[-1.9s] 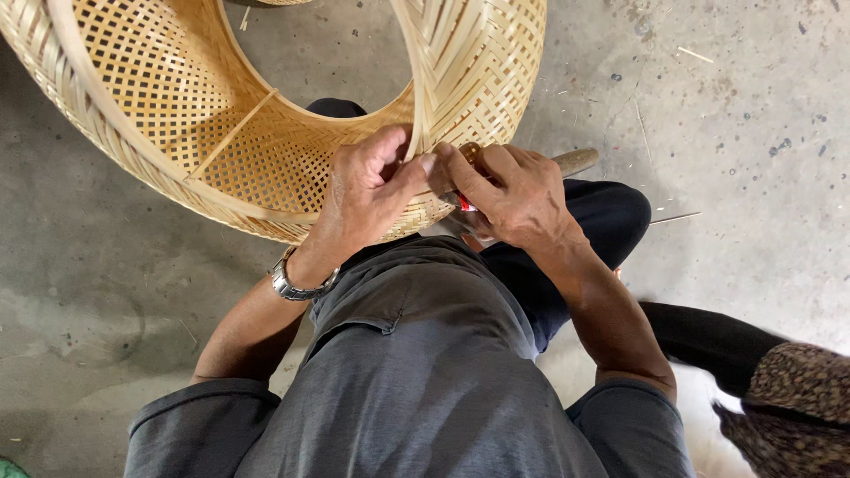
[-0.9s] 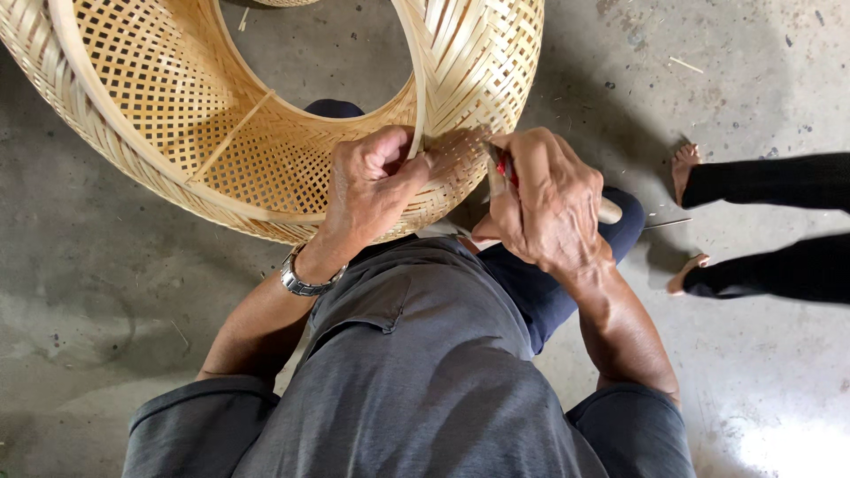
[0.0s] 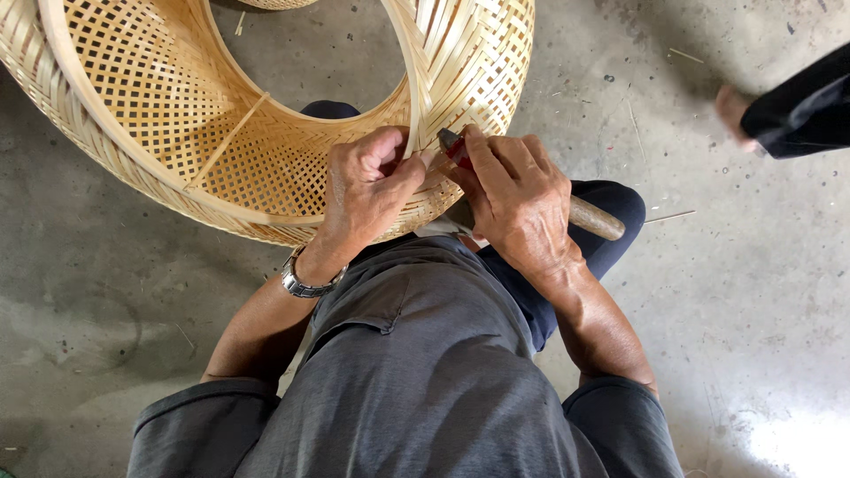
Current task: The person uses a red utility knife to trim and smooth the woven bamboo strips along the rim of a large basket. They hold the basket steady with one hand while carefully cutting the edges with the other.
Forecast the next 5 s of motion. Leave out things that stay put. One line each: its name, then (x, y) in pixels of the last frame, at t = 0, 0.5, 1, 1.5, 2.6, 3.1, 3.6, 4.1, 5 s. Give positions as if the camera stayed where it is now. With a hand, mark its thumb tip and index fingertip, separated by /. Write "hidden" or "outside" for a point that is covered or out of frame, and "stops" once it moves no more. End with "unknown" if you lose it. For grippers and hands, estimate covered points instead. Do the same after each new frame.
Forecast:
large woven bamboo basket: (263, 106) (259, 111) (265, 110) (266, 110) (269, 115) (265, 108) (266, 110) (278, 111) (282, 113)
red knife with long brown handle: (525, 182) (519, 177) (517, 179) (522, 175) (509, 165) (519, 162) (505, 160) (518, 140) (513, 138)
left hand: (427, 153)/(421, 151) (420, 155)/(418, 148) (411, 151)/(404, 157) (409, 157)/(407, 157) (413, 162)/(413, 157) (416, 161)/(416, 150) (423, 155)/(412, 155) (406, 166)/(411, 149) (406, 173)/(413, 143)
right hand: (453, 178)/(471, 128) (452, 186)/(464, 131) (448, 184)/(455, 137) (453, 191)/(458, 140) (460, 181)/(442, 152) (463, 158)/(474, 130) (452, 149)/(466, 128) (466, 147)/(458, 129) (453, 169)/(452, 145)

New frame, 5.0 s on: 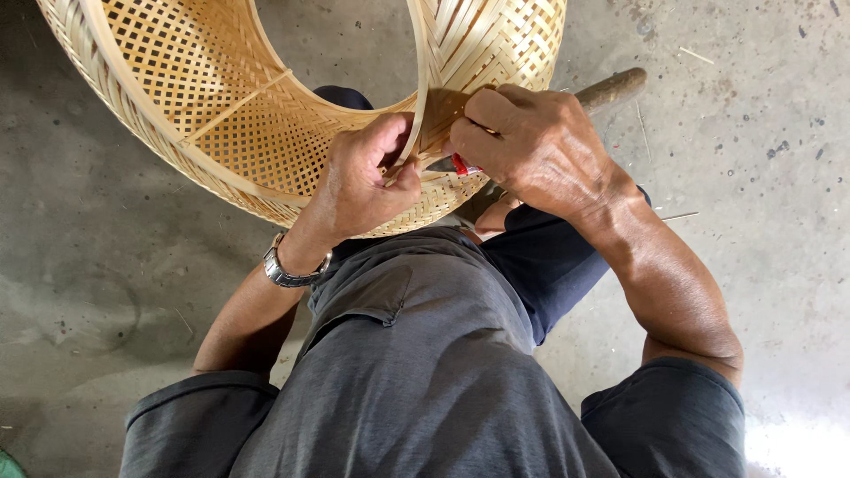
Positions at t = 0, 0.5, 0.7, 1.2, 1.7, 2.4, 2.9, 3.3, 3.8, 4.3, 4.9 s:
large woven bamboo basket: (290, 93) (291, 97) (289, 98) (294, 98) (297, 99) (300, 95) (299, 92) (299, 82) (281, 71) (271, 36) (263, 33)
red knife with long brown handle: (531, 130) (529, 122) (525, 122) (529, 122) (527, 133) (517, 182) (512, 186) (581, 138) (548, 140) (530, 153) (543, 165)
left hand: (416, 162)/(425, 131) (410, 166)/(429, 128) (410, 167)/(430, 129) (414, 168)/(428, 142) (415, 161)/(426, 145) (414, 161)/(421, 126) (418, 163)/(410, 135) (419, 166)/(409, 152) (392, 54)/(400, 68) (413, 107)/(431, 40) (442, 95)/(444, 67)
right hand: (465, 160)/(466, 135) (458, 179)/(457, 138) (465, 182)/(453, 138) (478, 234)/(459, 145) (471, 197)/(461, 153) (465, 195)/(470, 142) (458, 175)/(464, 142) (539, 102)/(597, 34) (507, 114)/(538, 29) (485, 133)/(538, 36) (510, 124)/(542, 66)

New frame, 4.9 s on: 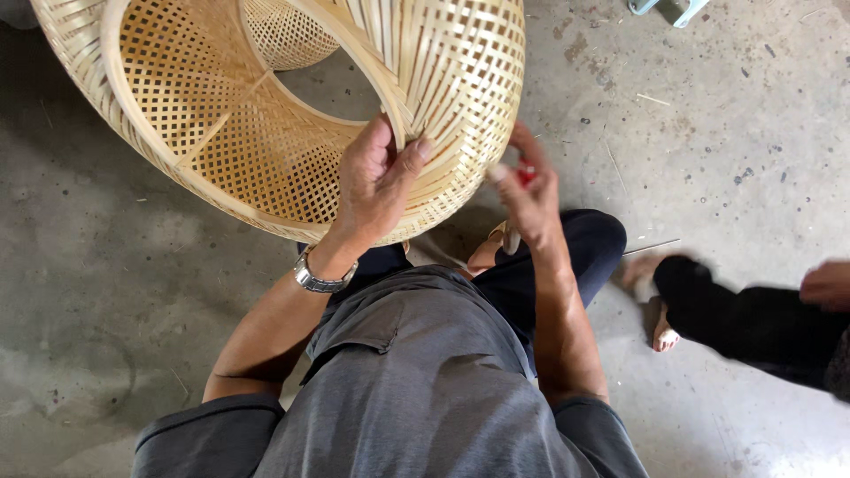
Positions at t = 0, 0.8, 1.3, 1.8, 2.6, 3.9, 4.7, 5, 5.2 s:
large woven bamboo basket: (276, 101) (285, 102) (282, 108) (279, 111) (287, 116) (296, 113) stops
red knife with long brown handle: (519, 197) (552, 215) (561, 189) (565, 193) (588, 213) (538, 218) (532, 216) (536, 186) (530, 189)
left hand: (427, 142)/(427, 120) (450, 160)/(443, 141) (441, 160)/(440, 140) (447, 162)/(438, 151) (464, 174)/(449, 165) (444, 165)/(441, 158) (429, 160)/(428, 144) (432, 160)/(433, 149) (445, 166)/(431, 159)
right hand: (487, 163)/(509, 115) (550, 183)/(550, 143) (479, 173)/(497, 127) (469, 175)/(490, 123) (483, 182)/(504, 157) (482, 206)/(478, 160) (478, 178)/(492, 142) (483, 158)/(550, 89) (471, 168)/(545, 93)

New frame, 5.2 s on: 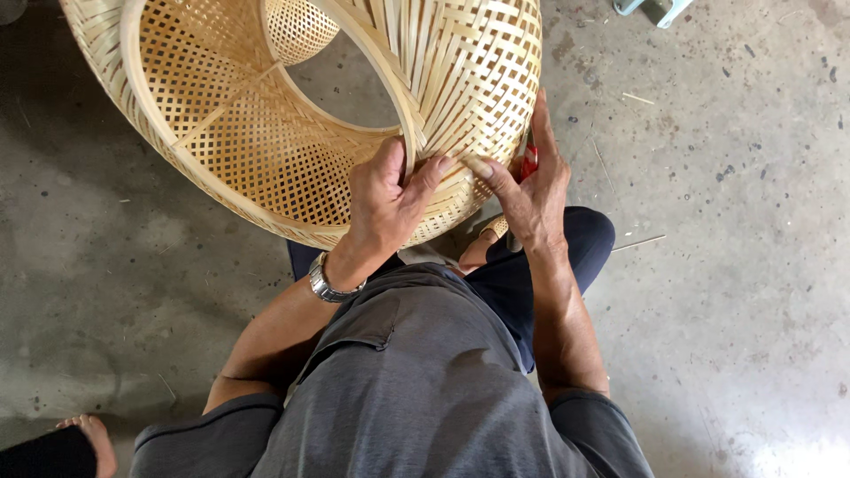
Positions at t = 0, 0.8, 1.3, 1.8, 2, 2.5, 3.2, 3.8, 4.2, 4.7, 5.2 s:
large woven bamboo basket: (295, 104) (282, 91) (259, 73) (256, 81) (260, 84) (276, 85) (278, 88) (284, 94) stops
red knife with long brown handle: (526, 183) (504, 226) (485, 201) (523, 144) (521, 148) (528, 170) (531, 206) (550, 163) (560, 160) (542, 168) (546, 179)
left hand: (444, 161)/(429, 154) outside (404, 58)/(398, 32) (423, 110)/(421, 77) (422, 124)/(424, 75) (432, 121)/(426, 95) (432, 130)/(428, 106) stops
right hand: (468, 163)/(539, 90) (464, 200)/(504, 148) (411, 181)/(450, 113) (471, 116)/(531, 54) (472, 117)/(523, 54) (524, 119)/(540, 87) (513, 182)/(520, 134) (473, 160)/(498, 111) (471, 148)/(496, 97) (453, 162)/(477, 110) (453, 168)/(469, 127)

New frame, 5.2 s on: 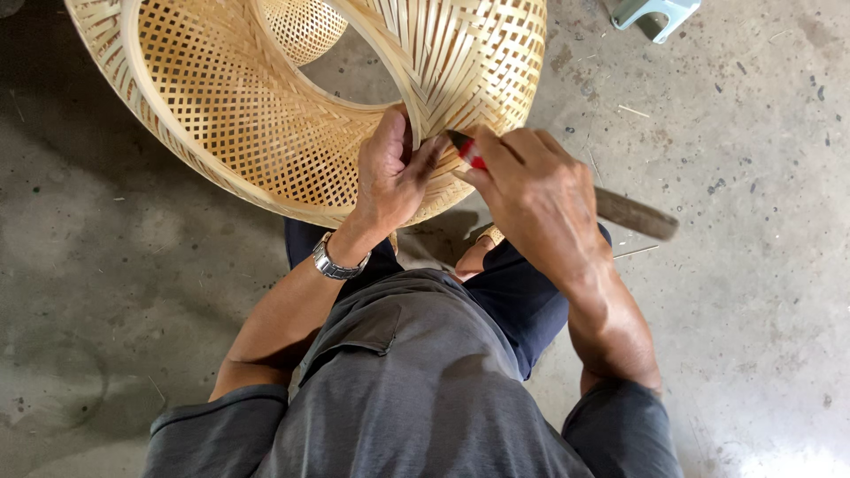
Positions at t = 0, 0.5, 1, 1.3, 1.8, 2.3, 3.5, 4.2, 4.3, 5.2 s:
large woven bamboo basket: (301, 96) (308, 96) (308, 95) (310, 94) (315, 95) (309, 95) (310, 98) (306, 92) (306, 91) (323, 99)
red knife with long brown handle: (555, 183) (549, 168) (541, 170) (542, 168) (539, 183) (541, 184) (544, 183) (538, 185) (538, 183) (534, 178)
right hand: (464, 171)/(482, 132) (467, 170)/(477, 118) (467, 155)/(490, 112) (470, 153)/(487, 110) (467, 169)/(481, 124) (478, 167)/(502, 124) (471, 159)/(495, 120) (458, 161)/(480, 122) (456, 162)/(477, 119) (469, 167)/(489, 123)

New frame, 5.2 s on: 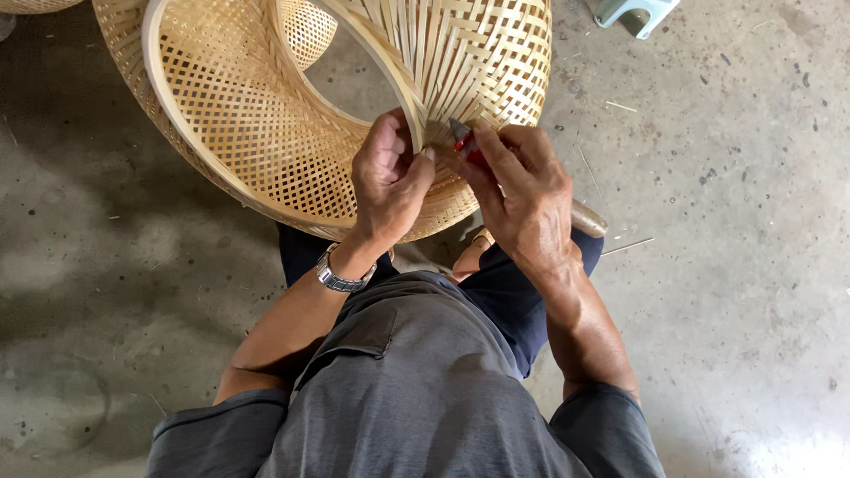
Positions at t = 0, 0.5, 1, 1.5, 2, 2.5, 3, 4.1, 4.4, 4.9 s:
large woven bamboo basket: (313, 106) (318, 108) (319, 106) (318, 108) (319, 110) (276, 108) (269, 119) stops
red knife with long brown handle: (525, 178) (529, 185) (542, 185) (540, 182) (543, 176) (511, 149) (531, 159) (557, 166) (570, 171) (584, 181)
left hand: (427, 147)/(428, 115) (439, 138)/(437, 107) (440, 137)/(438, 113) (441, 140)/(439, 117) (446, 147)/(444, 125) (438, 135)/(426, 98) (434, 137)/(422, 127) (443, 148)/(430, 133) (445, 147)/(433, 133) (449, 151)/(436, 138)
right hand: (460, 169)/(478, 125) (461, 164)/(482, 122) (472, 160)/(497, 122) (467, 160)/(493, 121) (475, 160)/(496, 119) (470, 151)/(494, 117) (472, 155)/(485, 120) (482, 148)/(503, 111) (482, 153)/(498, 116) (493, 145)/(504, 118)

